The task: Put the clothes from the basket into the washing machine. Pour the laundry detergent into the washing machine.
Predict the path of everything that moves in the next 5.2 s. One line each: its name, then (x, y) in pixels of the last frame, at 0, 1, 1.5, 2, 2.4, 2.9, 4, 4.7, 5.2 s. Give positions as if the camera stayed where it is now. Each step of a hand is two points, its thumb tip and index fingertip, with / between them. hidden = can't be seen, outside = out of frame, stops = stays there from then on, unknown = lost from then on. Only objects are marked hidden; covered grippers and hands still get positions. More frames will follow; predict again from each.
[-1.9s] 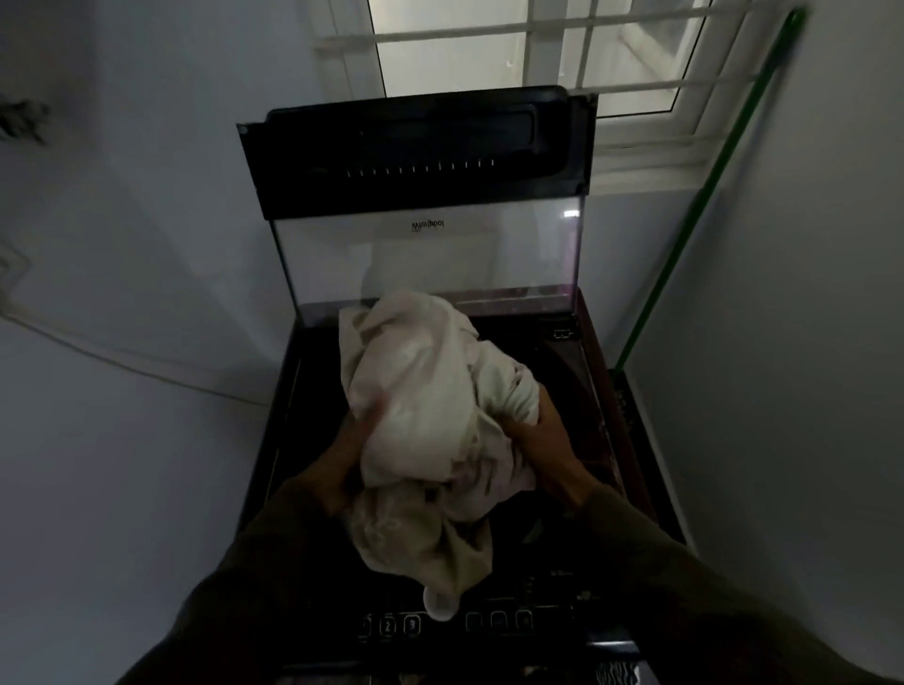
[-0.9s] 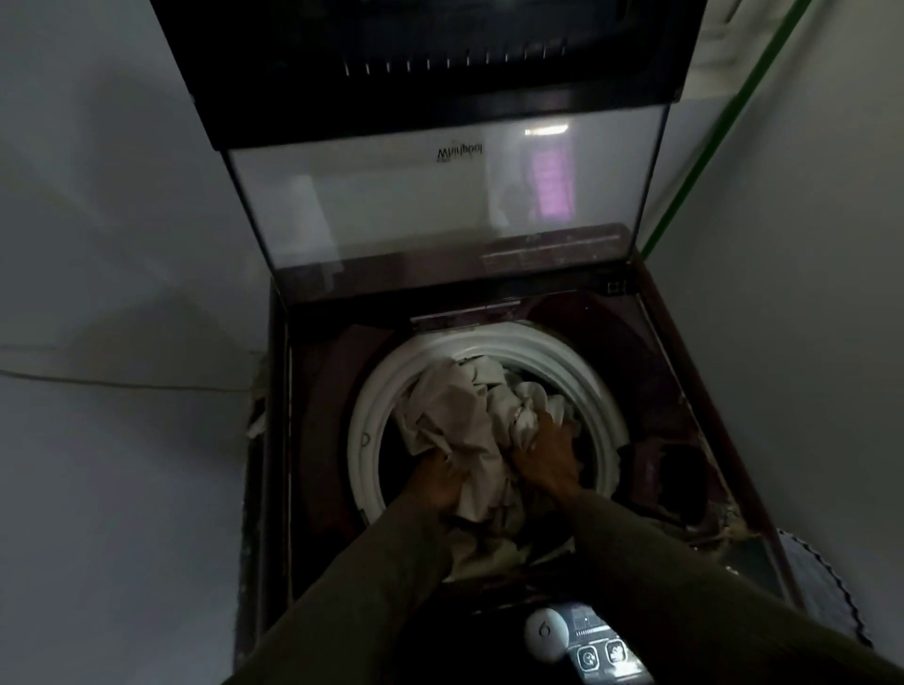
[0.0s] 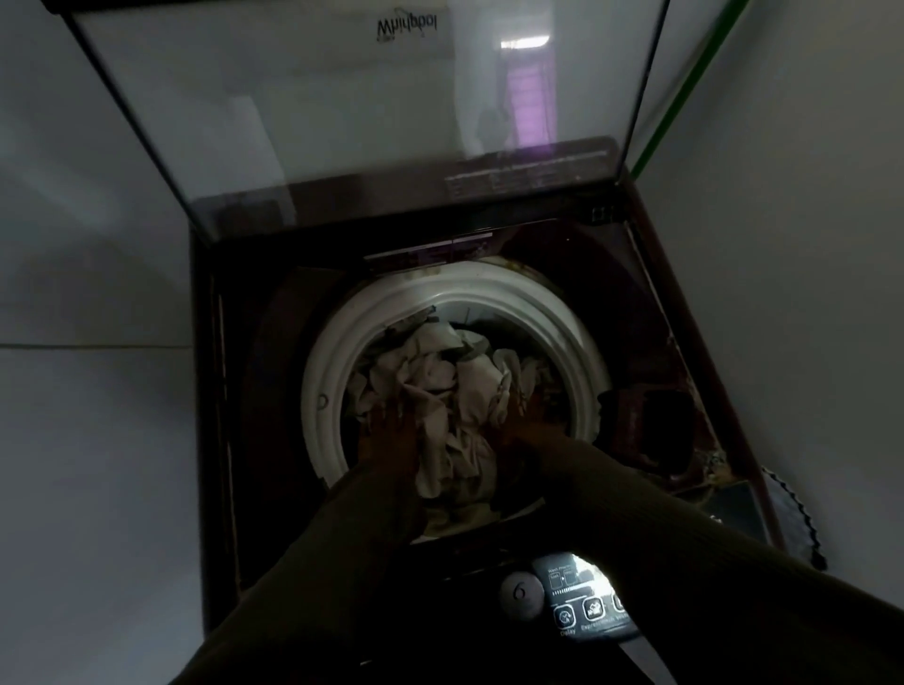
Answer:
bundle of light-colored clothes: (449, 410) (450, 430) stops
left hand: (422, 435)/(406, 409) (351, 468)/(326, 421) outside/(130, 669) outside outside outside outside outside outside
right hand: (478, 436)/(512, 390) (389, 443)/(416, 368) (200, 672)/(185, 550) outside outside outside outside outside outside

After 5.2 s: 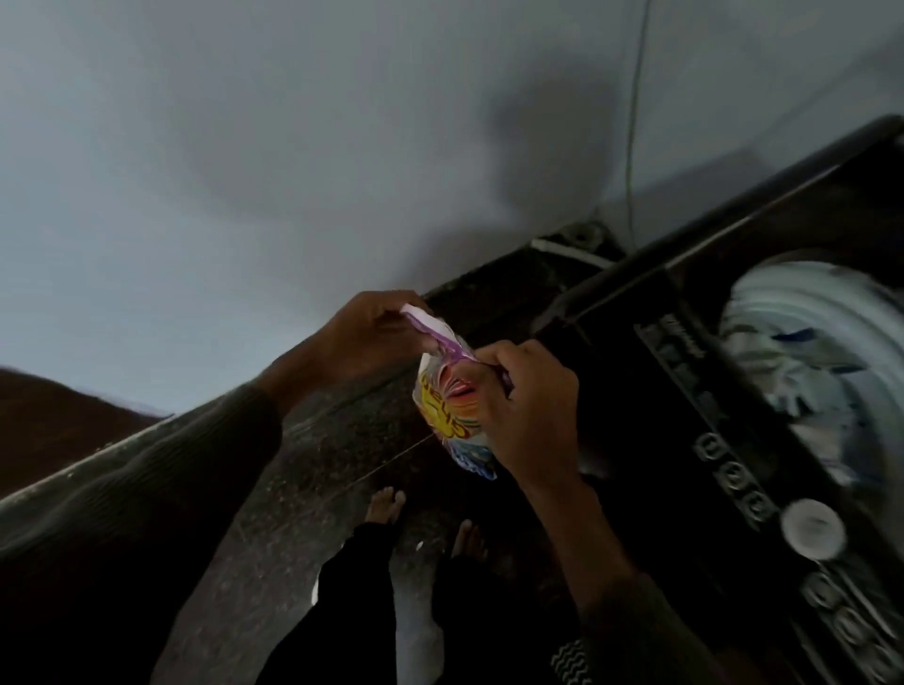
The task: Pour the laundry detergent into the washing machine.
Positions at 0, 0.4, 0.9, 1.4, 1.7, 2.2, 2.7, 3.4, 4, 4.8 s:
colorful Ghadi detergent packet: (452, 395) (611, 307) outside hidden outside outside outside outside outside outside
left hand: (435, 347)/(433, 334) (648, 188)/(660, 148) unknown
right hand: (464, 359)/(474, 371) (782, 290)/(823, 297) outside unknown

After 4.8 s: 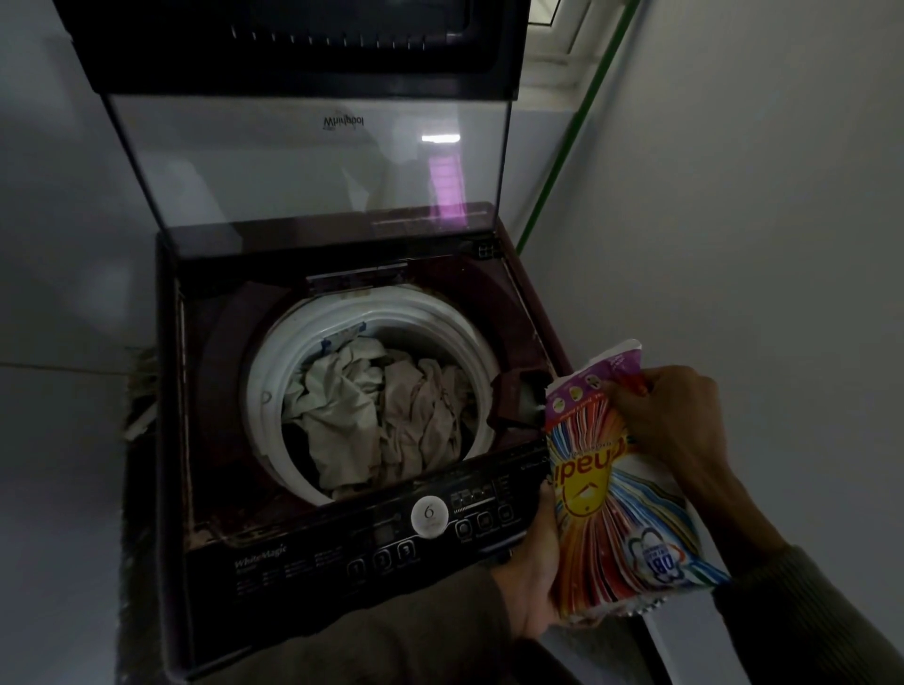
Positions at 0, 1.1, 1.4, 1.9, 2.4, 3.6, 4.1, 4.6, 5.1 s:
colorful Ghadi detergent packet: (610, 483) (610, 475) (610, 473) (612, 473) (615, 474) (614, 478) (618, 466) (612, 459) (450, 552)
left hand: (553, 472)/(606, 521) (542, 473)/(602, 519) (541, 470)/(602, 519) (549, 461)/(599, 514) (546, 468)/(605, 524) (545, 477)/(586, 508) (554, 469)/(588, 476) (541, 478)/(553, 464) outside/(320, 661)
right hand: (602, 375)/(615, 403) (604, 370)/(619, 396) (603, 366)/(620, 390) (606, 368)/(620, 391) (609, 370)/(626, 391) (620, 382)/(635, 416) (655, 398)/(669, 437) (691, 421)/(670, 407) (542, 515)/(510, 491)

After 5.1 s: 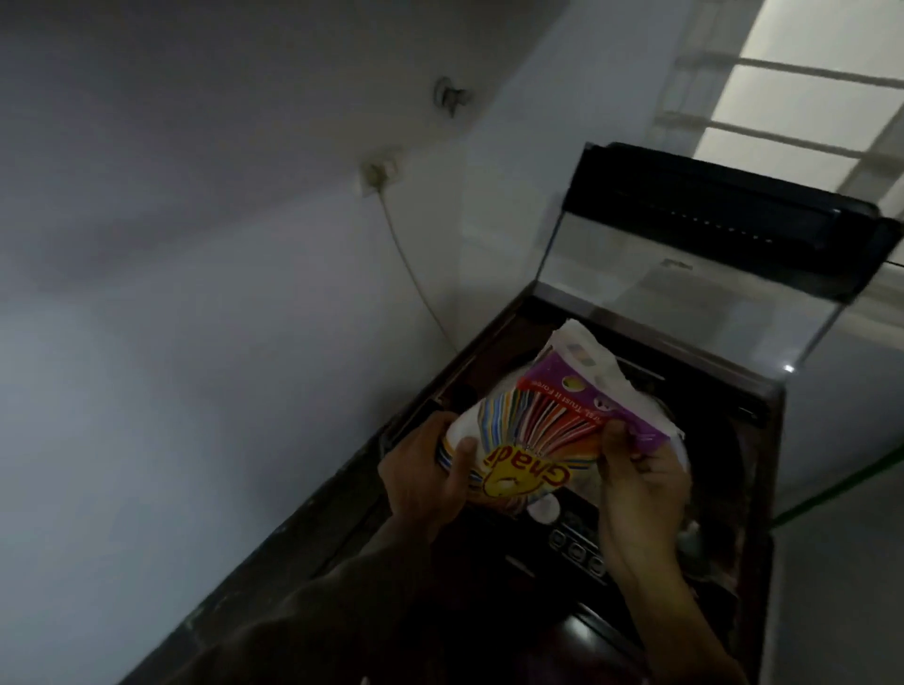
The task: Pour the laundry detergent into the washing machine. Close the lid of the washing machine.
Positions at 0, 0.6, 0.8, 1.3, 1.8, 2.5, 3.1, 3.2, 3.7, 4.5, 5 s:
colorful Ghadi detergent packet: (551, 427) (303, 467) (282, 488) (249, 545) (201, 588) (179, 611) (177, 606) (177, 606) (177, 606) (177, 606) hidden
left hand: (461, 427)/(462, 422) (254, 471)/(260, 460) (222, 471)/(223, 463) (196, 550)/(196, 556) (165, 601)/(164, 601) (141, 618)/(146, 621) (154, 619)/(145, 603) (160, 617)/(147, 602) (236, 608)/(213, 592) (359, 481)/(335, 433) (503, 374)/(500, 326)
right hand: (612, 415)/(606, 404) (321, 425)/(317, 423) (291, 452)/(295, 450) (255, 510)/(268, 505) (226, 560)/(218, 558) (194, 577)/(193, 581) (208, 576)/(201, 560) (209, 584)/(203, 563) (260, 602)/(272, 552) (366, 488)/(401, 428) (535, 402)/(582, 363)

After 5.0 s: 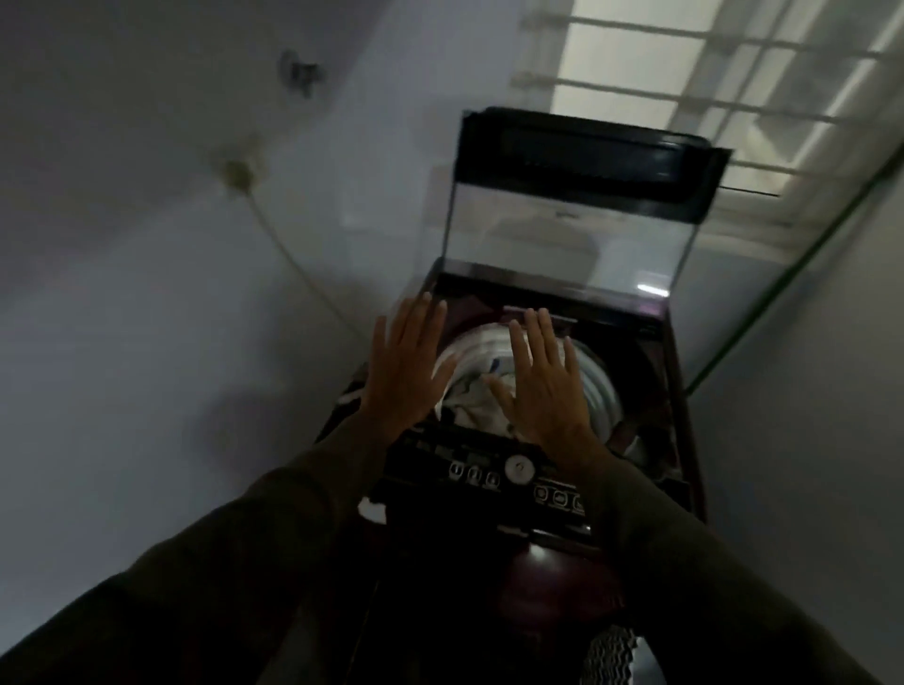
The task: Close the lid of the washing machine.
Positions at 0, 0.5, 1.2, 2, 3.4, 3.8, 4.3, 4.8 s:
folding glass washing machine lid: (573, 206) (573, 206) (568, 216) (564, 233) (535, 364) (530, 386) (522, 398) (521, 408)
left hand: (453, 358)/(436, 311) (558, 250)/(543, 218) (582, 140)/(570, 103) (583, 151)/(563, 118) (505, 402)/(491, 350) (512, 413)/(487, 373) (504, 414)/(484, 379) (504, 414)/(477, 396)
right hand: (490, 375)/(522, 327) (594, 280)/(630, 245) (611, 149)/(642, 118) (627, 144)/(647, 132) (569, 420)/(561, 364) (556, 447)/(565, 387) (545, 420)/(562, 399) (543, 421)/(561, 401)

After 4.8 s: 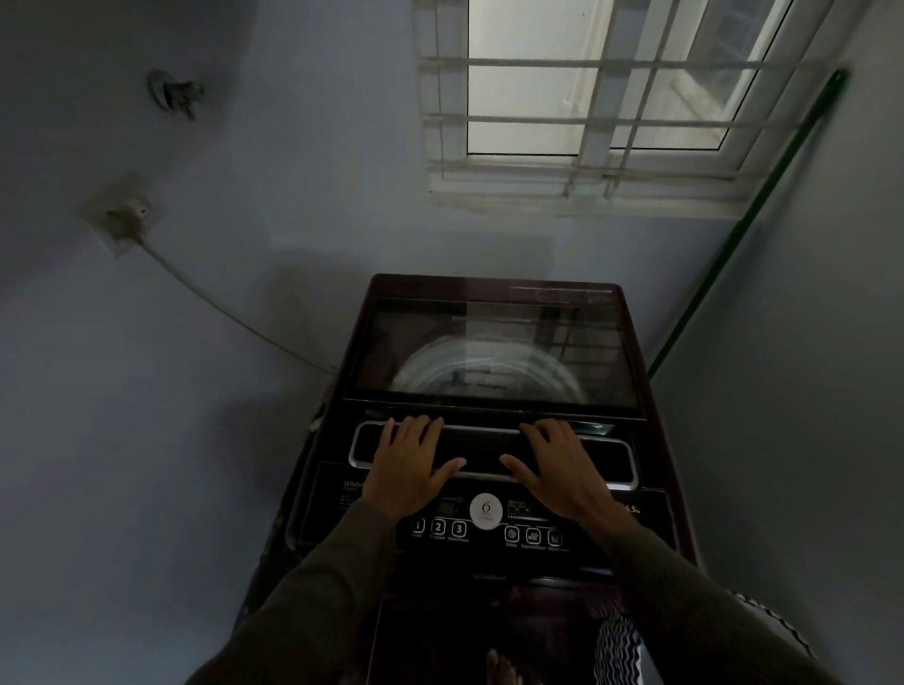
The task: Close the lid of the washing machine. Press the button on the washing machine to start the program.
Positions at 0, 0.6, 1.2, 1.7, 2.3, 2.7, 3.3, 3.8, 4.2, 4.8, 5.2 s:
left hand: (461, 453)/(433, 430) (438, 442)/(418, 417) (205, 291)/(185, 279) (131, 218)/(100, 200) (116, 230)/(95, 198) (115, 232)/(98, 192) (132, 236)/(106, 206) (292, 325)/(274, 287) (375, 419)/(357, 383) (378, 518)/(339, 453) (378, 532)/(328, 451)
right hand: (504, 453)/(523, 422) (471, 442)/(487, 414) (272, 323)/(295, 303) (156, 237)/(199, 216) (114, 229)/(171, 219) (111, 238)/(145, 201) (160, 279)/(187, 237) (310, 331)/(317, 308) (406, 392)/(410, 366) (426, 542)/(433, 502) (409, 577)/(425, 520)

